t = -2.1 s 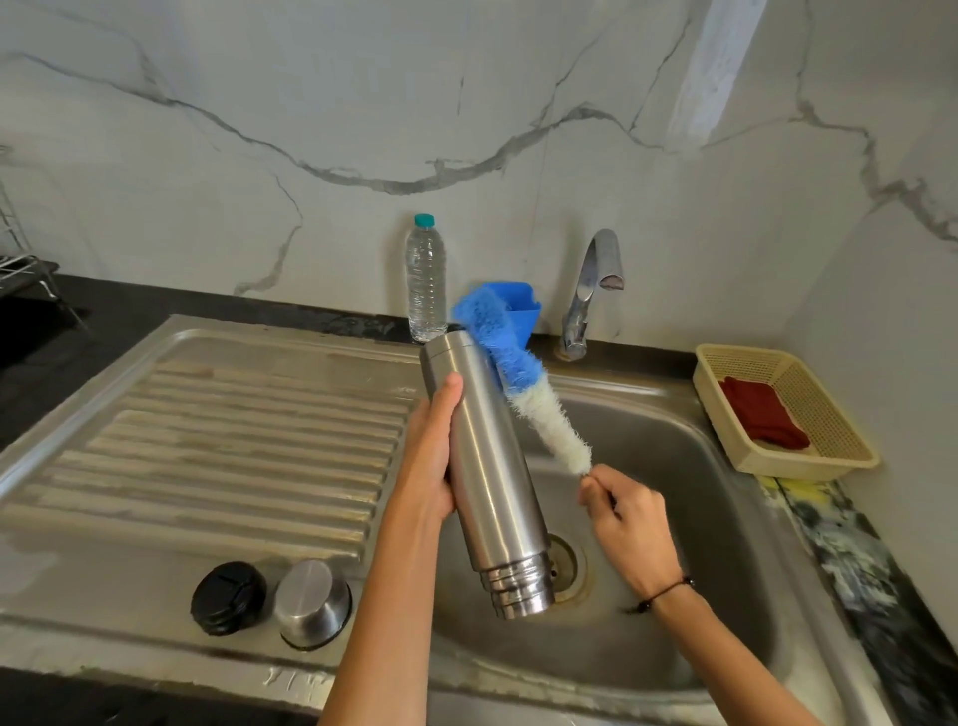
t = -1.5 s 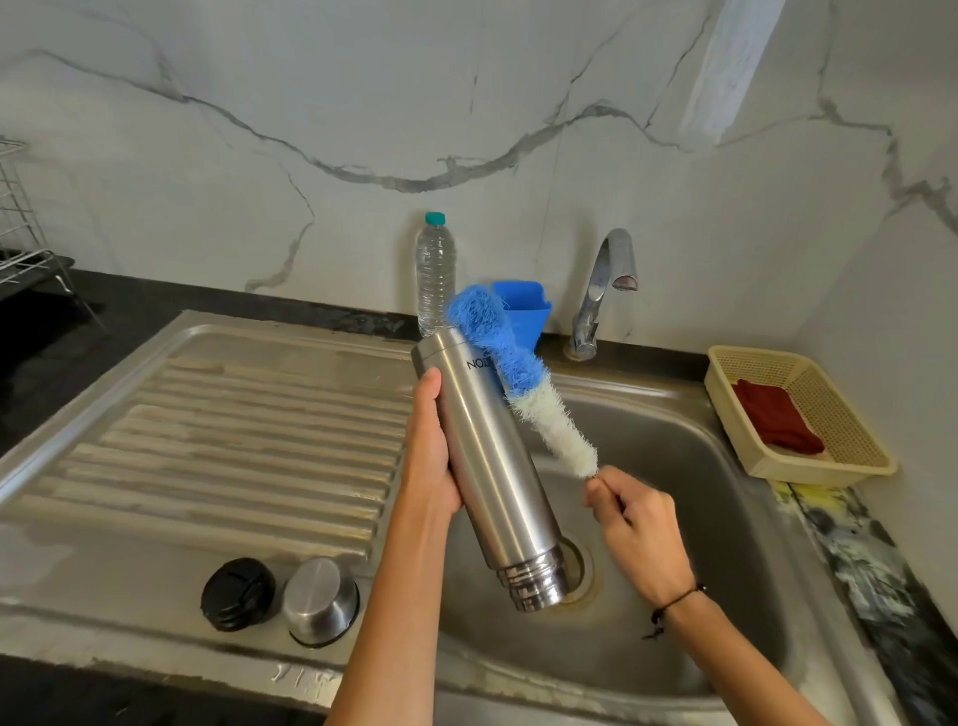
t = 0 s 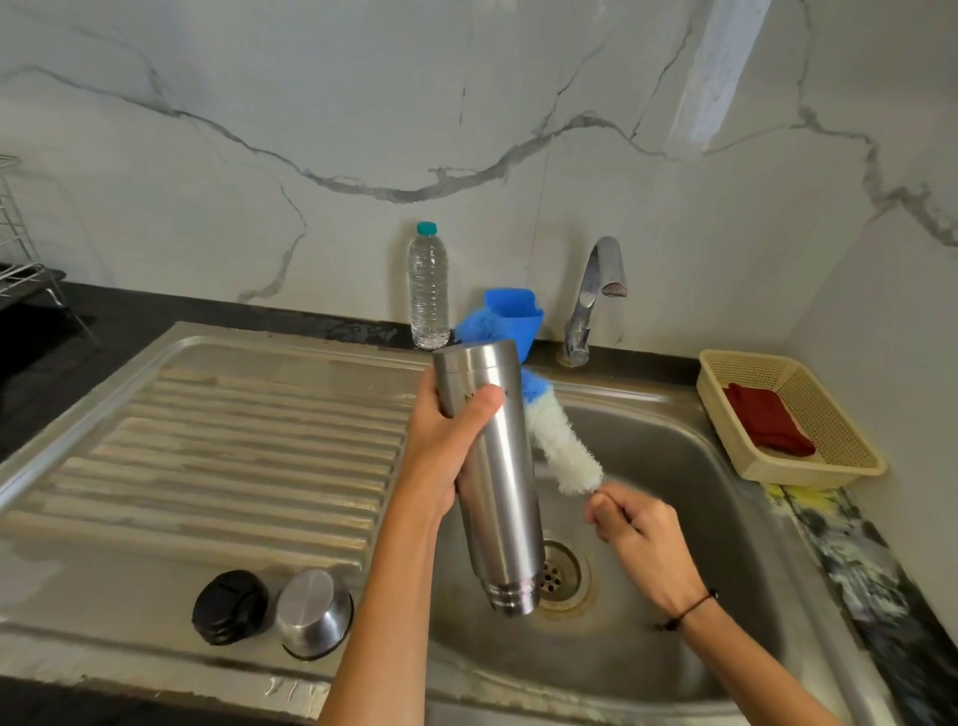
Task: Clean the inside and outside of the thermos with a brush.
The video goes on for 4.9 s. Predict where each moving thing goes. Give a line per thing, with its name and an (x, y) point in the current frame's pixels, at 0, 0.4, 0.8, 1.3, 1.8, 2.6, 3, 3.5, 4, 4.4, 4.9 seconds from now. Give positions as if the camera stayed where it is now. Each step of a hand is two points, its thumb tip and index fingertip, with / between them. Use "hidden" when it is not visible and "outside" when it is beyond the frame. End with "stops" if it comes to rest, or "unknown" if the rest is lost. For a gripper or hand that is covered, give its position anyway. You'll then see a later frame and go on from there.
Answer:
stainless steel thermos: (494, 472) (483, 456) (485, 425) (470, 429) (466, 432) (469, 425) (473, 426) (503, 474) (489, 387) (436, 386) (426, 379)
blue and white bottle brush: (554, 433) (586, 398) (559, 412) (545, 440) (563, 467) (563, 446) (576, 441) (562, 455) (552, 398) (539, 425) (546, 494)
left hand: (510, 392)/(481, 365) (524, 426)/(480, 367) (539, 422)/(476, 367) (519, 427)/(459, 385) (503, 430)/(448, 392) (515, 423)/(447, 380) (521, 422)/(448, 383) (478, 383)/(446, 387) (521, 398)/(468, 370) (443, 390)/(427, 376) (427, 403)/(450, 418)
right hand: (594, 496)/(592, 529) (637, 458)/(640, 493) (630, 444)/(620, 445) (620, 481)/(611, 483) (642, 510)/(641, 530) (638, 491)/(625, 498) (651, 487)/(640, 505) (607, 528)/(598, 557) (559, 481)/(558, 488) (583, 483)/(569, 506) (588, 504)/(587, 521)

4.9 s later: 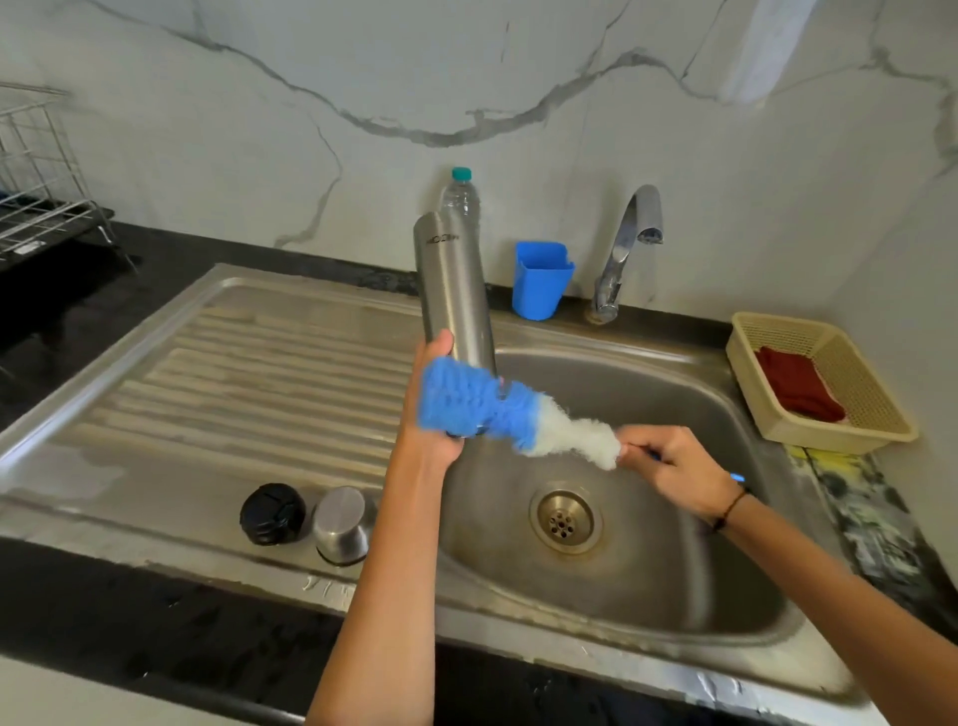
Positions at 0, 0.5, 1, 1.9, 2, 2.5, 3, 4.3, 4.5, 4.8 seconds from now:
stainless steel thermos: (457, 317) (478, 322) (465, 318) (485, 324) (487, 318) (489, 313) (481, 307) (465, 291) (463, 286) (464, 296)
blue and white bottle brush: (567, 434) (576, 416) (601, 423) (626, 425) (625, 426) (599, 429) (602, 422) (631, 418) (627, 412) (617, 414)
left hand: (456, 341)/(478, 357) (465, 346)/(479, 366) (456, 333)/(491, 347) (476, 347)/(505, 355) (473, 344)/(507, 351) (477, 344)/(510, 370) (466, 340)/(502, 371) (470, 333)/(500, 328) (465, 330)/(497, 333) (448, 337)/(483, 330)
right hand: (608, 445)/(606, 462) (624, 422)/(616, 440) (645, 433)/(652, 452) (667, 433)/(677, 451) (664, 435)/(673, 455) (644, 428)/(650, 444) (645, 423)/(650, 436) (680, 424)/(685, 440) (678, 418)/(679, 434) (670, 418)/(672, 432)

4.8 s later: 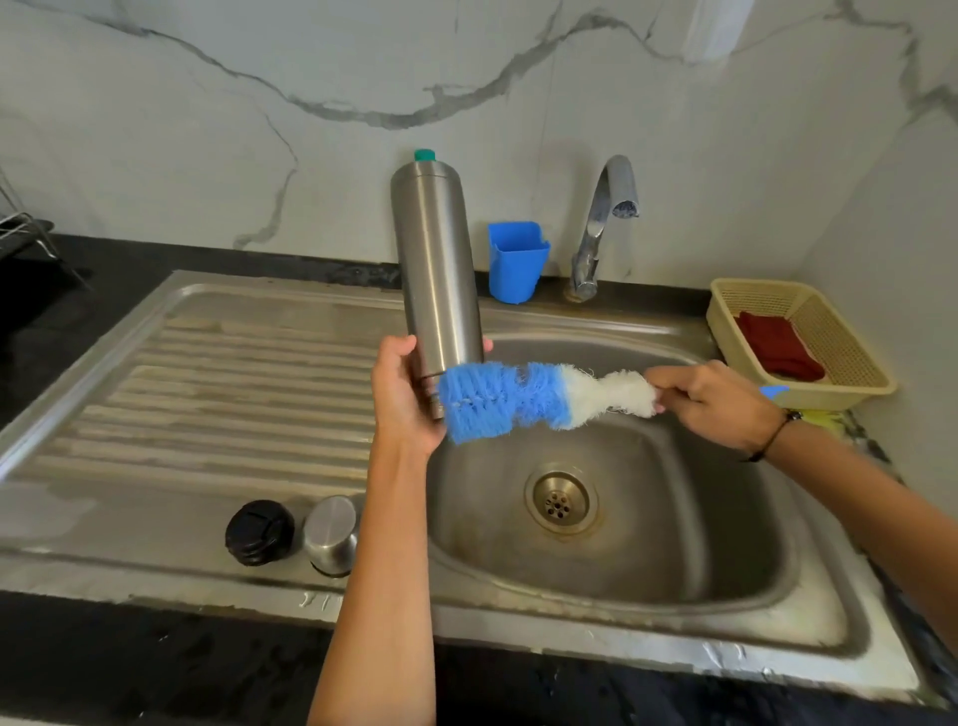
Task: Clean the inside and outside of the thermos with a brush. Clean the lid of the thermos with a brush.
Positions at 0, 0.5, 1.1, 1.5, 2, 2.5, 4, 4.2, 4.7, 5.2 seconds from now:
stainless steel thermos: (439, 287) (414, 278) (422, 289) (437, 290) (434, 297) (398, 302) (250, 348) (249, 348) (246, 348) (240, 354)
blue and white bottle brush: (605, 395) (591, 384) (616, 387) (612, 390) (628, 403) (616, 401) (470, 363) (465, 370) (462, 381) (506, 292)
left hand: (426, 333)/(462, 321) (413, 316)/(445, 323) (428, 316)/(454, 323) (424, 318)/(461, 316) (435, 321)/(471, 320) (419, 332)/(421, 334) (307, 390)/(225, 356) (307, 393)/(227, 360) (306, 388)/(202, 354) (375, 481)/(339, 431)
right hand: (658, 394)/(661, 408) (644, 384)/(648, 400) (671, 388)/(668, 404) (661, 395)/(659, 408) (670, 404)/(674, 419) (649, 406)/(655, 423) (527, 386)/(514, 401) (524, 393)/(509, 409) (521, 401)/(506, 418) (564, 315)/(560, 323)

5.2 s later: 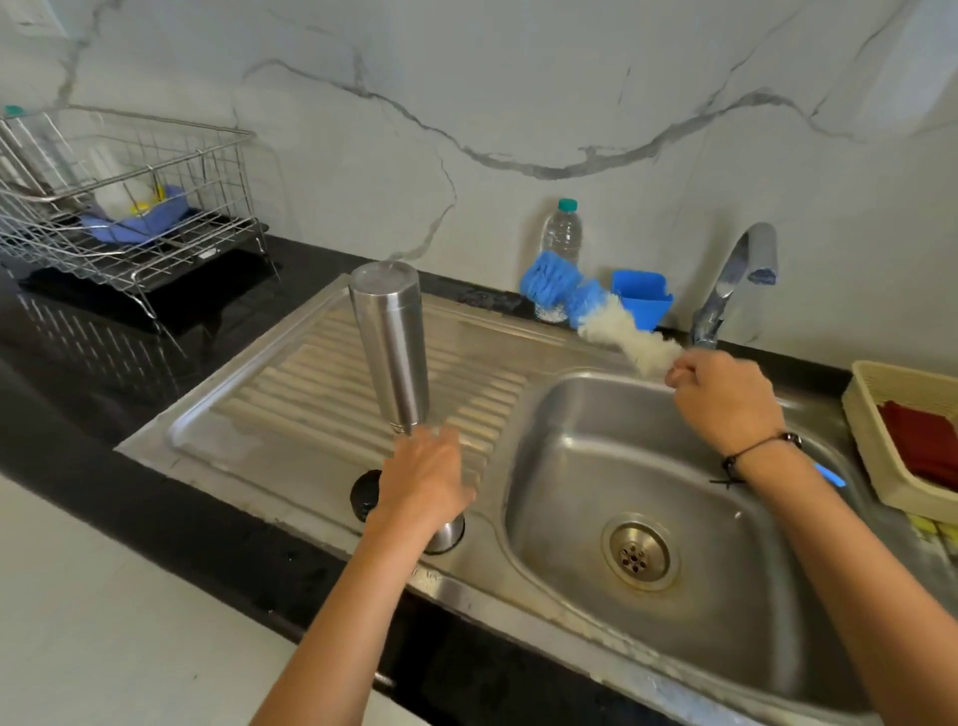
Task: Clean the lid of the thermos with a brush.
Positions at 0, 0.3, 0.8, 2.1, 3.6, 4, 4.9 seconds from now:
blue and white bottle brush: (626, 335) (612, 365) (714, 254) (688, 259) (626, 419) (637, 424) (653, 424)
steel thermos cup lid: (445, 533) (484, 469) (558, 350) (588, 364) (529, 397) (537, 374) (549, 361)
left hand: (475, 479)/(453, 429) (439, 532)/(457, 481) (575, 355)/(552, 327) (577, 354)/(581, 355) (511, 368)/(528, 394) (511, 349)/(528, 367) (527, 350)/(541, 366)
right hand: (680, 367)/(673, 374) (666, 394)/(659, 406) (793, 273)/(785, 256) (734, 251)/(732, 260) (688, 426)/(654, 391) (699, 447)/(676, 457) (701, 451)/(699, 474)

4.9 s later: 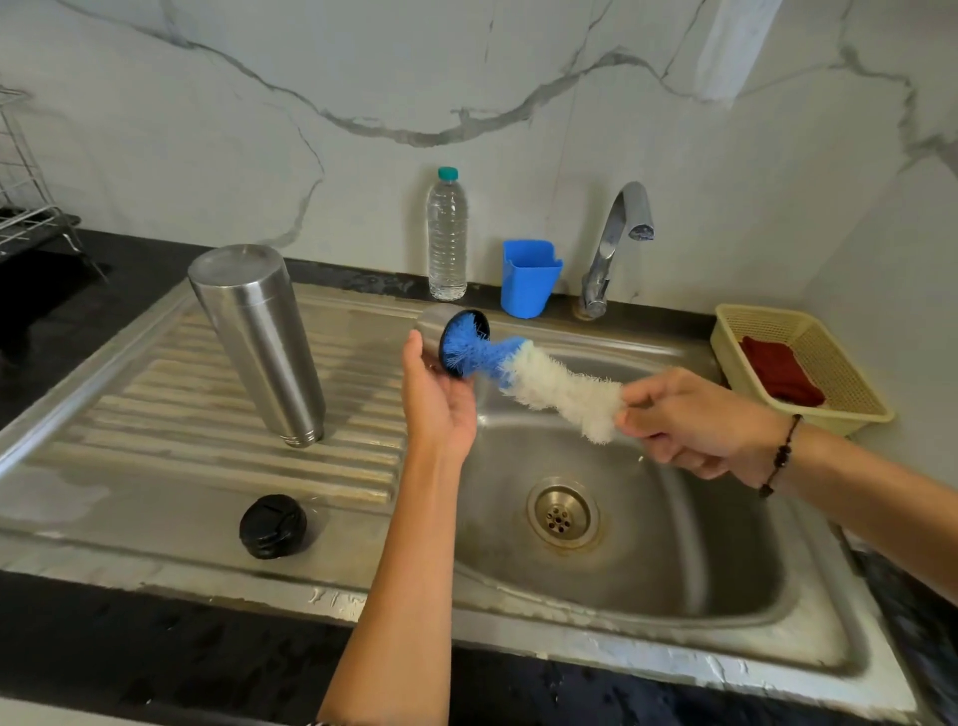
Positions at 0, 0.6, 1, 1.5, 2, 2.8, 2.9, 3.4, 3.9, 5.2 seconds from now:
blue and white bottle brush: (564, 391) (541, 416) (555, 402) (548, 398) (561, 407) (565, 381) (567, 369) (611, 398) (531, 383) (569, 404)
steel thermos cup lid: (451, 340) (454, 346) (456, 352) (449, 356) (468, 370) (464, 364) (468, 365) (416, 362) (447, 359) (482, 364)
left hand: (425, 331)/(443, 347) (431, 321)/(453, 329) (432, 329)/(452, 342) (430, 333)/(439, 349) (451, 348)/(463, 356) (454, 352)/(458, 351) (460, 350)/(469, 350) (394, 355)/(410, 355) (434, 347)/(448, 334) (469, 351)/(483, 344)
right hand: (611, 410)/(614, 433) (593, 451)/(598, 461) (598, 429)/(593, 445) (587, 417)/(589, 437) (612, 418)/(583, 420) (661, 391)/(621, 361) (669, 368)/(613, 342) (662, 418)/(626, 389) (593, 423)/(556, 363) (616, 451)/(585, 406)

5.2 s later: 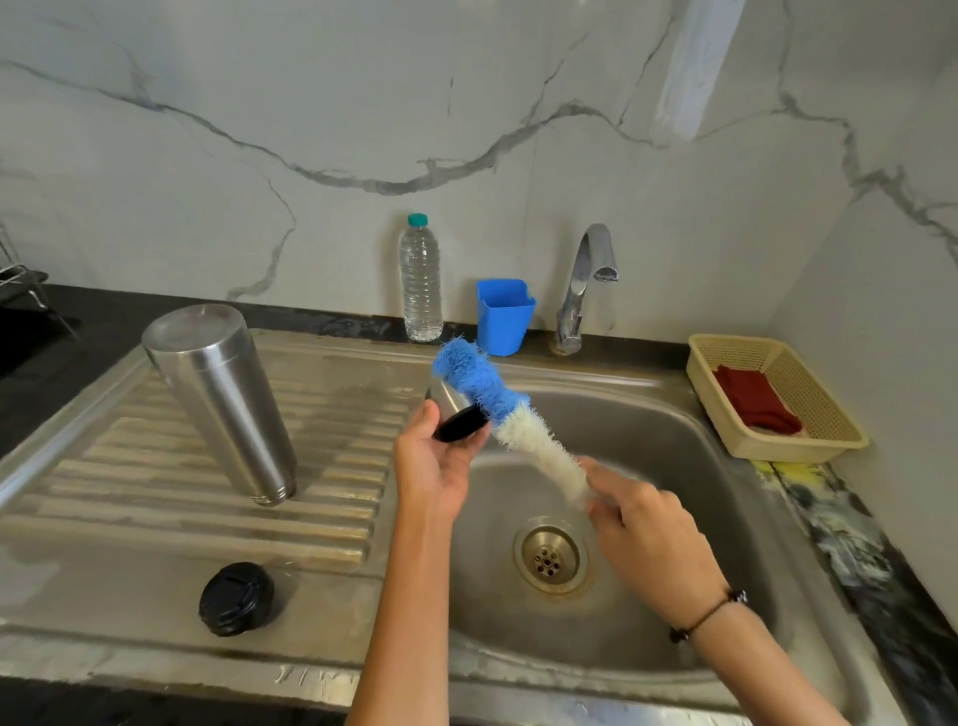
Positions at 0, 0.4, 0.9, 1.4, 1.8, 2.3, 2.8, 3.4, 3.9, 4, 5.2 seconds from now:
blue and white bottle brush: (542, 451) (544, 470) (541, 449) (542, 444) (540, 469) (533, 483) (545, 459) (547, 443) (546, 457) (537, 462) (538, 464)
steel thermos cup lid: (455, 410) (444, 415) (461, 421) (453, 420) (445, 427) (438, 428) (450, 414) stops
left hand: (441, 398)/(456, 389) (440, 392)/(451, 391) (454, 401)/(471, 403) (437, 403)/(458, 402) (432, 401)/(446, 398) (430, 403)/(447, 396) (427, 397)/(454, 393) (443, 394)/(455, 391) (422, 393)/(448, 384) (418, 399)/(446, 389) (435, 388)/(464, 386)
right hand: (592, 499)/(558, 452) (595, 522)/(564, 465) (589, 502)/(559, 452) (597, 490)/(561, 445) (597, 512)/(566, 466) (587, 529)/(555, 493) (593, 512)/(562, 514) (593, 485)/(567, 482) (595, 510)/(581, 526) (589, 510)/(563, 501) (580, 520)/(559, 524)

